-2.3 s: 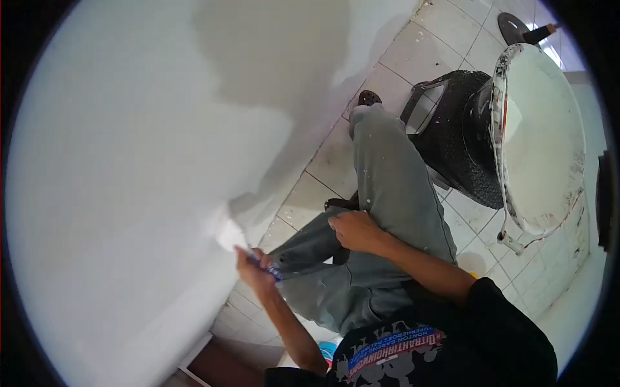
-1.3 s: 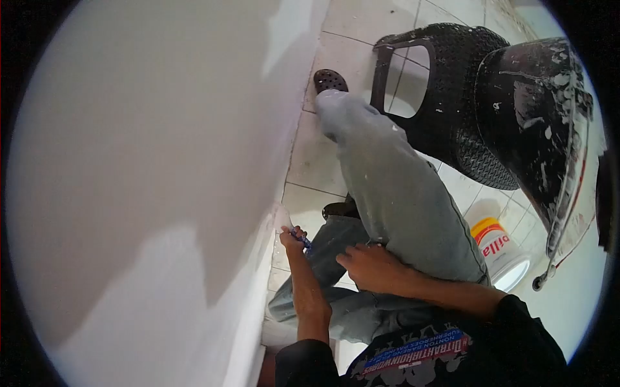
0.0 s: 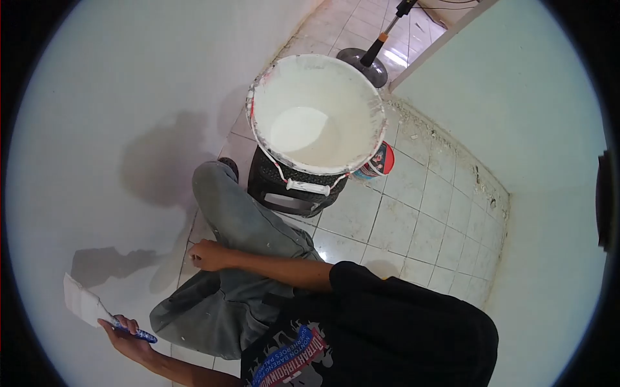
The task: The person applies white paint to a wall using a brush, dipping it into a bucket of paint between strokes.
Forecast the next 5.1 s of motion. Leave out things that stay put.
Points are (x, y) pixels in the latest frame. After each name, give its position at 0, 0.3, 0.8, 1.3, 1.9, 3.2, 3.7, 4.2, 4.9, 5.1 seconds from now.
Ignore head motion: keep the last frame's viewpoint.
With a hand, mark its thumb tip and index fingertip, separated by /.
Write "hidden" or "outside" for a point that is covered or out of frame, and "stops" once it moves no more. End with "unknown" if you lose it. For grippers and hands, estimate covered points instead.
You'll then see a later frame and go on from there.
paintbrush with blue handle: (105, 315) (151, 289) (174, 282) (175, 264) (90, 303) hidden hidden hidden (143, 293) (147, 286)
left hand: (98, 319)/(110, 316) (145, 293)/(161, 290) (172, 282)/(186, 274) (173, 266)/(179, 270) (82, 301)/(95, 304) unknown
right hand: (195, 262)/(196, 261) (177, 282)/(179, 282) (190, 282)/(194, 277) (196, 242)/(198, 246) (198, 243)/(199, 246) (201, 247)/(207, 254) (204, 247)/(210, 255) (204, 242)/(209, 249) (153, 295)/(135, 295) (151, 294)/(136, 297)

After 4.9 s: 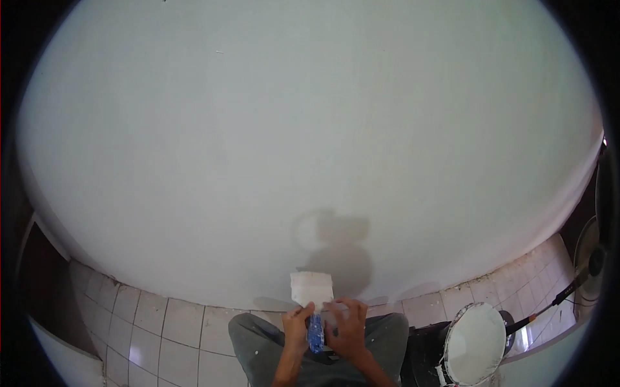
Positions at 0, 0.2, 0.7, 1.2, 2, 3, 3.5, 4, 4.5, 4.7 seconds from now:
paintbrush with blue handle: (314, 308) (319, 309) (289, 239) outside (174, 136) (287, 296) (315, 147) (315, 306) (505, 316) (494, 340)
left hand: (309, 305)/(313, 310) (314, 309)/(316, 312) (278, 294)/(282, 292) (271, 314)/(271, 315) (277, 315)/(277, 318) (271, 319)/(272, 319) (277, 320)/(277, 319) (282, 325)/(283, 324) (290, 321)/(290, 321) (293, 324)/(292, 323)
right hand: (333, 321)/(331, 309) (323, 317)/(318, 306) (302, 249)/(275, 236) outside (195, 153)/(162, 141) (299, 300)/(282, 295) (315, 181)/(292, 163) (322, 312)/(317, 305) (503, 314)/(507, 308) (497, 335)/(500, 332)

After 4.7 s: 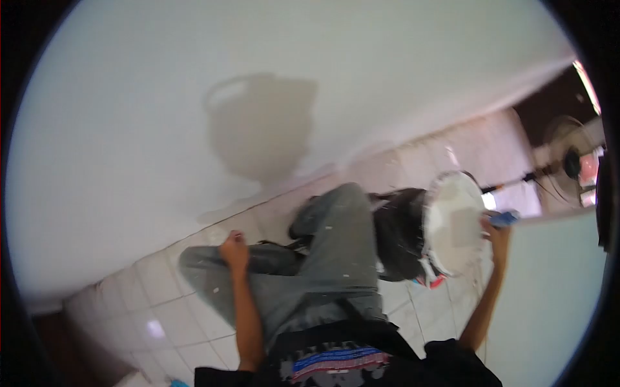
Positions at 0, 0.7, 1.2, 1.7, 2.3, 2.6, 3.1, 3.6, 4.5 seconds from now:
paintbrush with blue handle: (480, 223) (450, 215) (462, 214) (498, 230) (498, 242) (507, 236) hidden hidden hidden
right hand: (484, 219)/(485, 214) (450, 216)/(451, 210) (464, 214)/(465, 208) (504, 231)/(503, 226) (506, 250)/(504, 241) (511, 249)/(511, 239) unknown

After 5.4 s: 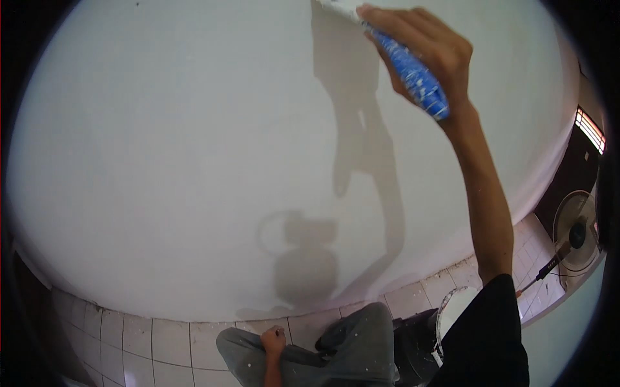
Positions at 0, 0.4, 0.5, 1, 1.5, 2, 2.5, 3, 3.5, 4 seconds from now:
paintbrush with blue handle: (371, 28) (314, 268) (311, 278) (350, 133) (319, 274) (313, 267) (337, 206) (313, 305) (316, 308) (324, 275)
left hand: (282, 330)/(282, 329) (283, 329)/(284, 328) (284, 329)/(284, 328) (280, 331)/(281, 329) (282, 328)/(282, 326) (279, 330)/(281, 329) (278, 331)/(280, 329) (296, 327)/(301, 327) (315, 301)/(320, 305) (320, 264)/(328, 277)
right hand: (372, 44)/(362, 22) (317, 273)/(312, 264) (313, 287)/(308, 278) (359, 142)/(340, 128) (323, 280)/(315, 272) (322, 274)/(308, 265) (343, 212)/(333, 205) (318, 311)/(311, 303) (337, 319)/(329, 311) (347, 311)/(342, 307)

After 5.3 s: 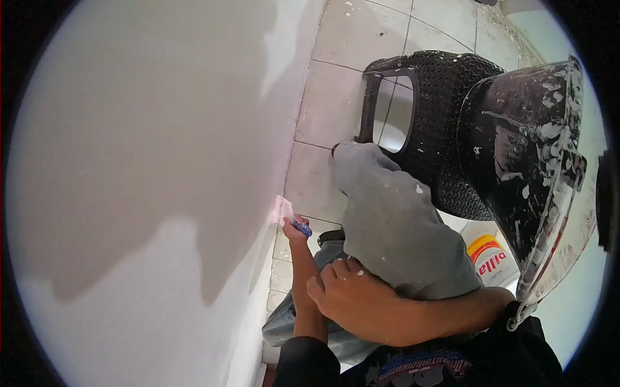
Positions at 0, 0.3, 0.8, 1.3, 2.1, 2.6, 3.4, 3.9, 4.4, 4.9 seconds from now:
paintbrush with blue handle: (292, 219) (284, 229) (254, 337) outside outside hidden outside hidden outside hidden
left hand: (281, 217)/(293, 216) (276, 226)/(289, 227) (235, 339)/(258, 334) outside outside/(249, 382) unknown
right hand: (334, 298)/(326, 282) (322, 297)/(321, 283) (303, 286)/(299, 276) (308, 293)/(300, 280) (315, 285)/(307, 273) (324, 254)/(318, 244) (328, 251)/(320, 242) (325, 252)/(319, 242) (327, 259)/(319, 250) (324, 249)/(322, 239)

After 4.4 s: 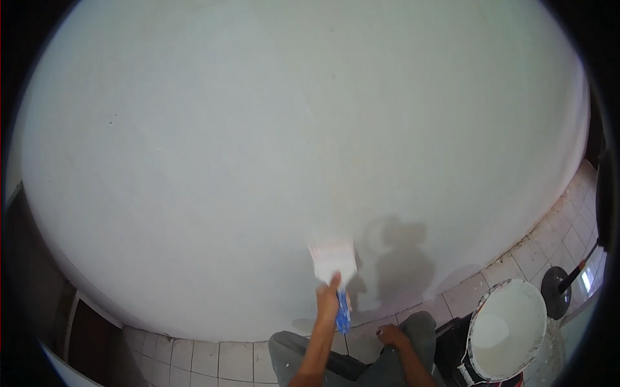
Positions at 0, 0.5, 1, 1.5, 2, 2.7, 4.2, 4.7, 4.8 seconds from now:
paintbrush with blue handle: (337, 283) (267, 161) (346, 307) (342, 340) (347, 341) (352, 343) (521, 333) (509, 330) (508, 330)
left hand: (336, 270)/(344, 286) (261, 144)/(284, 161) (345, 299)/(349, 313) (343, 336)/(346, 344) (349, 337)/(351, 340) (353, 340)/(355, 344) (355, 337)/(360, 337) stops
right hand: (379, 337)/(378, 334) (378, 336)/(379, 336) (377, 337)/(376, 335) (362, 351)/(362, 349) (354, 357)/(355, 356) (355, 359)/(357, 357) (525, 339)/(534, 333) (513, 331)/(515, 324) (511, 331)/(513, 325)

